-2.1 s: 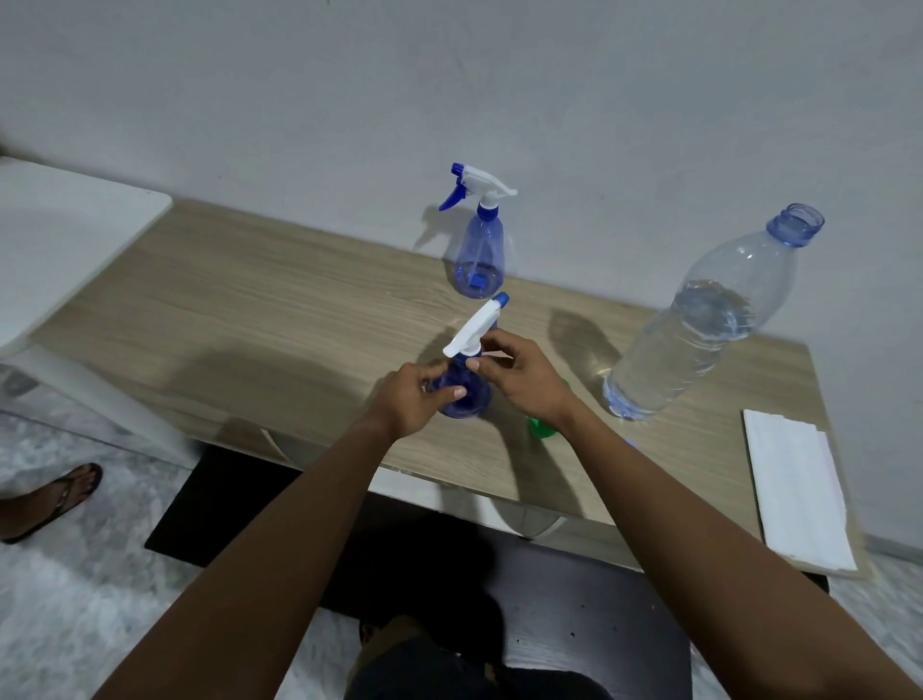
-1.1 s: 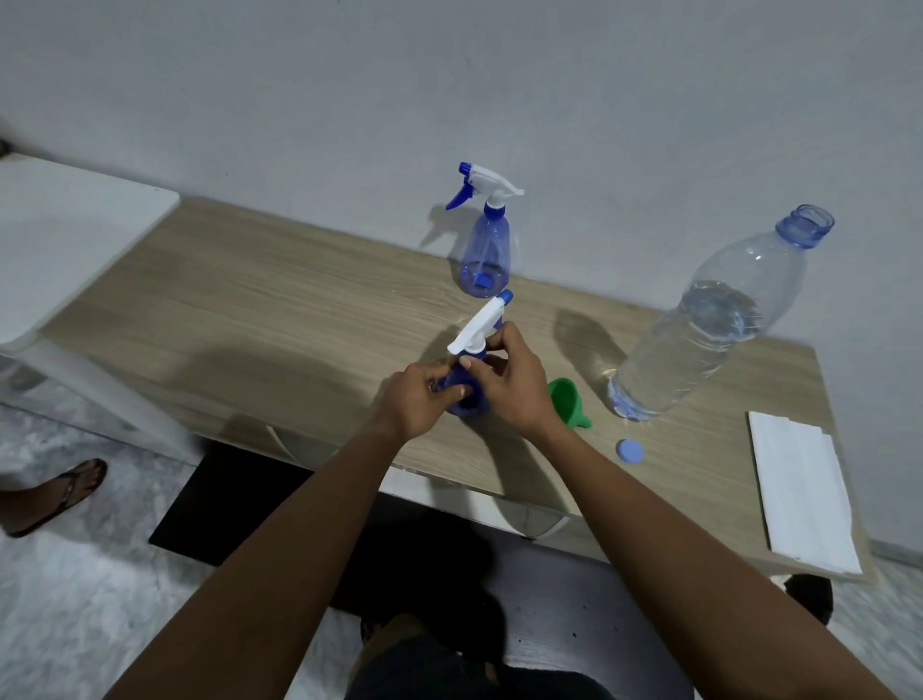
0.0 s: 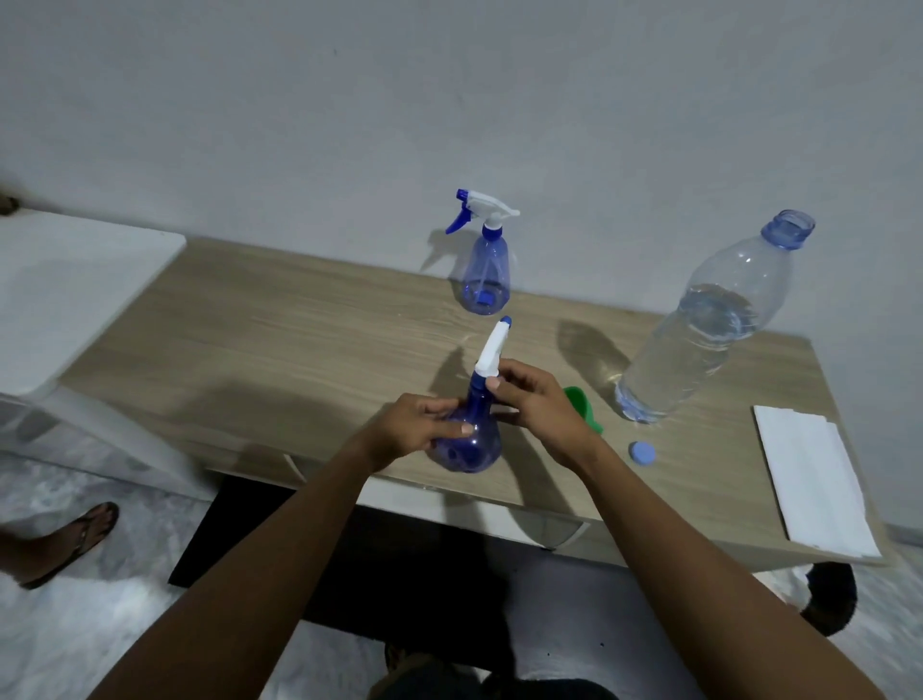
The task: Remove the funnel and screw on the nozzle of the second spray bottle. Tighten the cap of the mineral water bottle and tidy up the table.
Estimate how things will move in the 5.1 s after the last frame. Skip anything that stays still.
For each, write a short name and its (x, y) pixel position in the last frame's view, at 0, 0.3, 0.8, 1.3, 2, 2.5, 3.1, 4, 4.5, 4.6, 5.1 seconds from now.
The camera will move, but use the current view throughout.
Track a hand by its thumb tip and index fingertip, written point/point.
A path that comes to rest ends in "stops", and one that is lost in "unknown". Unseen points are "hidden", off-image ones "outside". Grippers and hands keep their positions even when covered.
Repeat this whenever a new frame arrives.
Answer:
small round blue spray bottle: (473, 423) (471, 434) (462, 440) (461, 437) (496, 373) (540, 298) (547, 282) (551, 289) stops
large clear water bottle: (708, 323) (708, 323) (708, 323) (708, 323) (708, 323) (708, 323) (708, 323) (708, 323) (711, 319) (709, 319) (734, 339)
light blue bottle cap: (642, 452) (642, 452) (642, 452) (642, 452) hidden hidden hidden (642, 450) (638, 454) (638, 455) (768, 340)
left hand: (469, 432)/(473, 410) (474, 434)/(472, 423) (463, 438)/(460, 433) (461, 435)/(459, 430) (487, 382)/(486, 369) (532, 334)/(530, 306) (530, 320)/(535, 298) (665, 382)/(636, 321) (703, 383)/(664, 321) (703, 383)/(662, 323) (768, 336)/(699, 246)
right hand: (487, 382)/(474, 371) (467, 381)/(490, 361) (456, 384)/(458, 389) (455, 383)/(459, 385) (493, 338)/(507, 329) (548, 304)/(557, 281) (549, 291)/(570, 265) (652, 433)/(661, 417) (638, 467)/(644, 448) (640, 467)/(643, 451) (775, 352)/(775, 330)

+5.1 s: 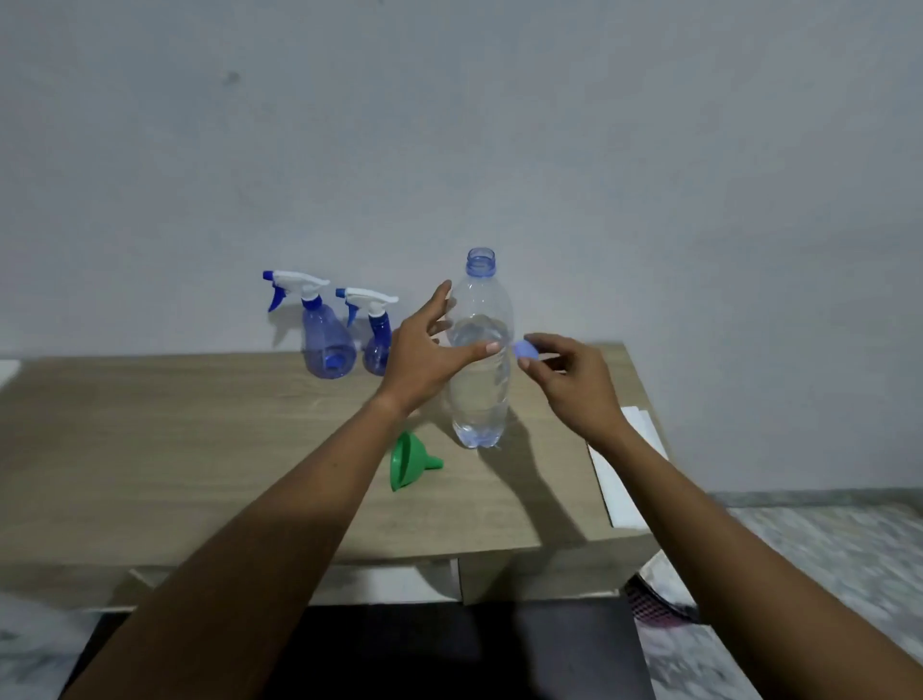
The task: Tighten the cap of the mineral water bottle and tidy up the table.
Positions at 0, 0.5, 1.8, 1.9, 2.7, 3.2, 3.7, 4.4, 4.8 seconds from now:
large clear water bottle: (480, 355) (480, 354) (478, 353) (478, 354) (476, 356) (478, 344) (484, 338) (484, 273) (483, 272)
light blue bottle cap: (525, 349) (481, 249) (474, 247) (474, 248) (477, 254) (479, 260) (483, 256) (485, 196) (483, 195)
green plastic funnel: (411, 460) (411, 460) (411, 460) (411, 460) (411, 460) (415, 454) (416, 409) (439, 355) (440, 356)
left hand: (497, 347)/(445, 283) (499, 327)/(469, 274) (496, 331)/(475, 280) (498, 330)/(471, 281) (498, 336)/(466, 278) (434, 474)/(417, 419) (423, 428)/(403, 404) (446, 358)/(426, 356) (453, 362)/(428, 358)
right hand: (523, 359)/(525, 341) (484, 254)/(475, 246) (460, 259)/(505, 258) (453, 258)/(505, 255) (460, 263)/(478, 263) (457, 411)/(495, 354) (457, 405)/(494, 366) (464, 336)/(496, 298) (461, 337)/(497, 299)

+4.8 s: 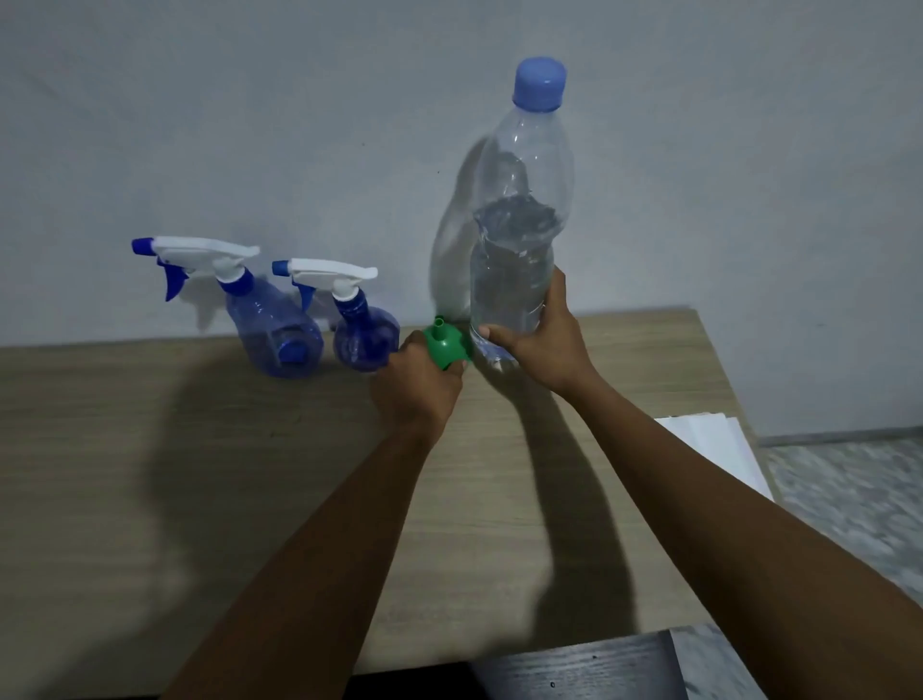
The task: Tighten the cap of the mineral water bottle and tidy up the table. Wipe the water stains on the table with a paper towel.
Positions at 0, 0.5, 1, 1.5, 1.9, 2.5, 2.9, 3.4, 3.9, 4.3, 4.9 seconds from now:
single white paper towel: hidden hidden (721, 480) (713, 483) (732, 496) (784, 483) (837, 490) (843, 421) (779, 477) (526, 442) (241, 431)
left hand: (465, 356)/(428, 349) (546, 457)/(524, 423) (693, 550)/(672, 487) (702, 560)/(670, 495) (695, 544)/(671, 480) (729, 574)/(706, 497) (734, 580)/(702, 484) (684, 523)/(665, 479) (723, 570)/(693, 496) (481, 549)/(451, 498) (253, 551)/(229, 489)
right hand: (479, 329)/(531, 262) (612, 445)/(625, 413) (702, 538)/(717, 508) (750, 525)/(741, 522) (803, 515)/(762, 479) (792, 482)/(797, 496) (913, 438)/(912, 426) (880, 449)/(867, 414) (821, 466)/(808, 431) (525, 470)/(517, 426) (248, 470)/(256, 443)

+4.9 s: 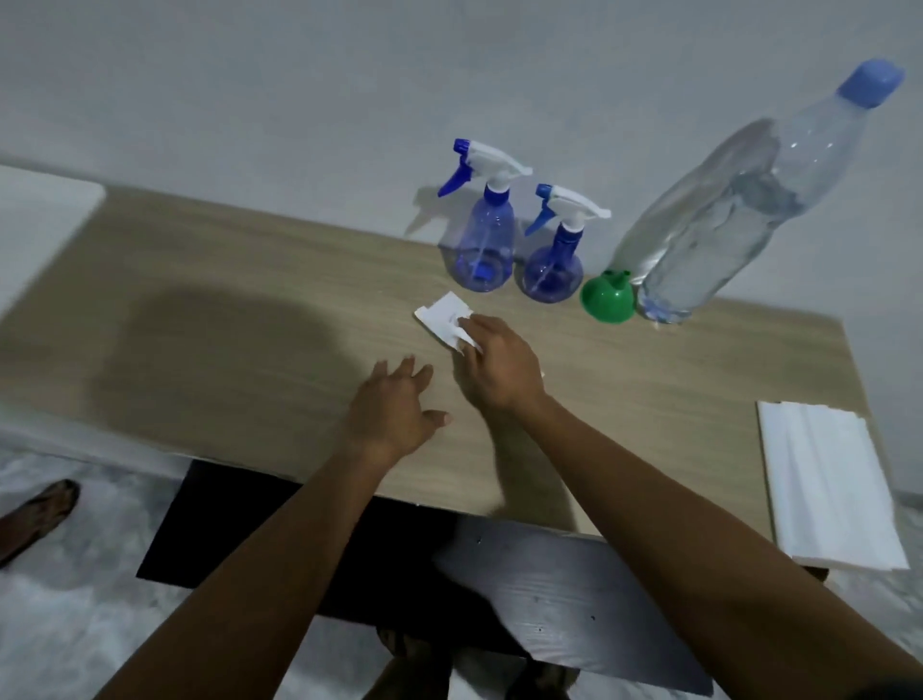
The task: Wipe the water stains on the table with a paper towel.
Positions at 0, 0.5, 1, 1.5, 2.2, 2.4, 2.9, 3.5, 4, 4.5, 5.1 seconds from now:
single white paper towel: (450, 320) (454, 325) (454, 305) (451, 312) (577, 328) (560, 323) (584, 330) (556, 428) (622, 442) (568, 444) (463, 431)
left hand: (451, 414)/(427, 364) (450, 410)/(427, 361) (450, 410)/(428, 360) (448, 410)/(426, 361) (524, 473)/(509, 400) (523, 472)/(508, 399) (523, 474)/(507, 399) (521, 477)/(506, 400) (553, 523)/(532, 441) (536, 507)/(515, 432) (422, 499)/(394, 414)
right hand: (465, 349)/(461, 333) (474, 356)/(473, 352) (453, 317)/(450, 320) (453, 328)/(454, 301) (591, 348)/(588, 331) (572, 345)/(574, 320) (602, 351)/(597, 342) (576, 466)/(569, 455) (642, 470)/(638, 463) (601, 461)/(603, 483) (482, 444)/(468, 430)

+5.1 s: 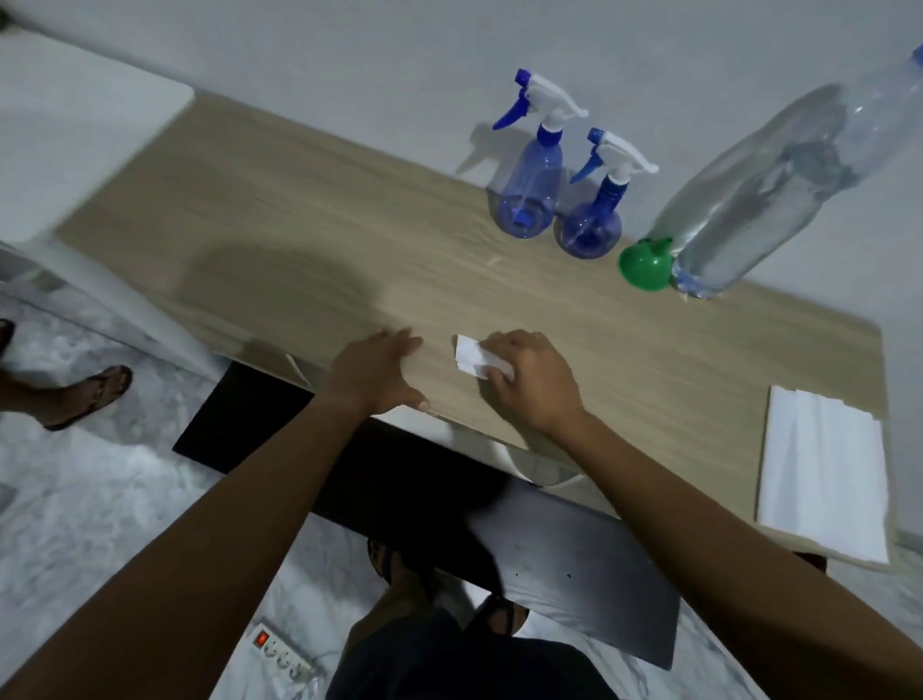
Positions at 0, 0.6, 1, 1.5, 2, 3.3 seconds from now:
single white paper towel: (477, 357) (475, 298) (482, 240) (458, 247) (578, 332) outside
left hand: (430, 407)/(418, 331) (424, 361)/(411, 298) (447, 339)/(447, 274) (448, 338)/(448, 274) (518, 384)/(510, 337) (893, 513)/(872, 440)
right hand: (493, 368)/(482, 356) (496, 310)/(487, 306) (476, 268)/(494, 252) (464, 277)/(473, 251) (600, 357)/(585, 354) outside

